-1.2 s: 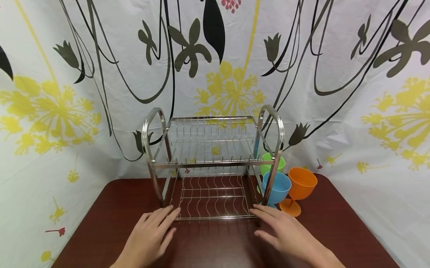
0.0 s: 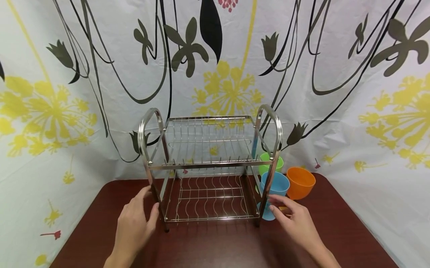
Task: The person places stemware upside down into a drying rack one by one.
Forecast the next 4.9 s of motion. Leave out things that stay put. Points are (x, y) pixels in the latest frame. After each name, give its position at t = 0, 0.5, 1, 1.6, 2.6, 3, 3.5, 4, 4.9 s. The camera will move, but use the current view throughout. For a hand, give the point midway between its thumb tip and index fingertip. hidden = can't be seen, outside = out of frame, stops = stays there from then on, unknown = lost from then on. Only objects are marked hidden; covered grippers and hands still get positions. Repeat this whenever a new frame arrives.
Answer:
blue plastic goblet: (274, 191) (274, 191) (274, 191) (274, 191) (274, 190) (276, 190) (281, 191) (285, 194) (284, 200)
left hand: (156, 196) (156, 189) (157, 186) (159, 184) (160, 186) stops
right hand: (274, 201) (286, 196) (291, 193) (285, 192) (283, 189) (285, 188) (290, 189) (295, 191) (295, 196)

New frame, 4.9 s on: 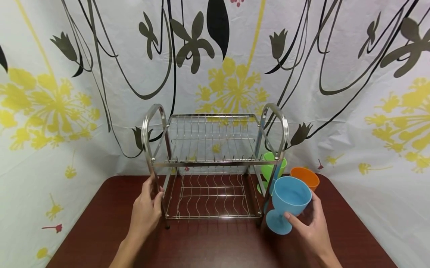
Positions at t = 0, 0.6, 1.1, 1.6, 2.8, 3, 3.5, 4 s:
blue plastic goblet: (289, 202) (280, 204) (270, 203) (261, 201) (246, 199) (242, 199) (236, 199) (233, 201)
left hand: (163, 185) (163, 185) (163, 185) (161, 186) (160, 186) (167, 187) (184, 188) (197, 189)
right hand: (299, 197) (291, 199) (281, 197) (271, 196) (256, 197) (250, 197) (241, 199) (240, 203)

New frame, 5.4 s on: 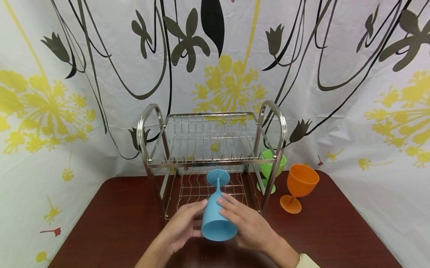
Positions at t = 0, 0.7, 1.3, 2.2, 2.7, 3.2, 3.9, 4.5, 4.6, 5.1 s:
blue plastic goblet: (218, 211) (217, 210) (219, 209) (221, 208) (221, 206) (222, 205) (226, 203) (229, 192) (230, 190) (231, 177)
left hand: (213, 202) (213, 204) (216, 205) (222, 211) (222, 211) (223, 213) (209, 208) (182, 194) (177, 193) (159, 187)
right hand: (228, 221) (230, 221) (232, 216) (229, 210) (229, 206) (229, 208) (233, 208) (237, 197) (239, 195) (241, 181)

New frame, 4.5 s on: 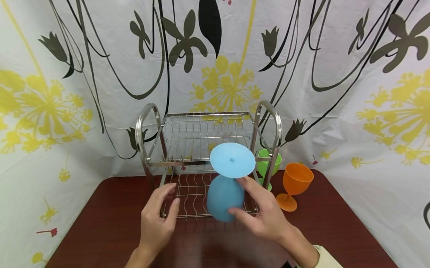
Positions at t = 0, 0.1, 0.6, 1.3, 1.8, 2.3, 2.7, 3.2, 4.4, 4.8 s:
blue plastic goblet: (226, 189) (227, 187) (228, 174) (235, 151) (236, 131) (238, 119) (238, 116) (238, 120) (241, 129) (242, 129)
left hand: (180, 192) (176, 191) (157, 185) (154, 180) (155, 174) (154, 171) (155, 172) stops
right hand: (235, 194) (236, 192) (238, 178) (247, 154) (244, 134) (242, 120) (241, 114) (242, 117) (247, 124) (248, 125)

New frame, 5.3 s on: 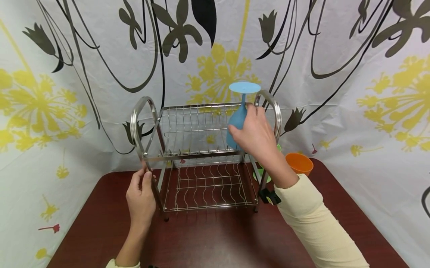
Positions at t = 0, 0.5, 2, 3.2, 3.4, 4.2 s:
orange plastic goblet: (298, 165) (298, 165) (298, 165) (298, 165) (298, 165) (291, 174)
right hand: (243, 114) (248, 116) (284, 128) (296, 152) (298, 154) (305, 162)

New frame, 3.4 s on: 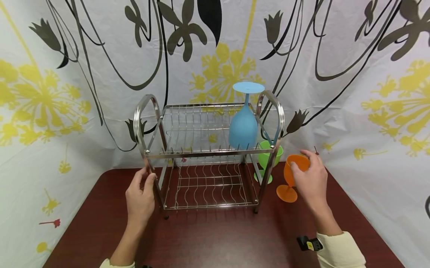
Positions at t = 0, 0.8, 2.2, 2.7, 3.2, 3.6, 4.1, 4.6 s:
orange plastic goblet: (292, 176) (294, 176) (293, 175) (290, 172) (290, 173) (287, 175) (286, 179) (278, 183)
right hand: (301, 156) (307, 164) (303, 165) (301, 163) (304, 162) (302, 166) (300, 171) (292, 175)

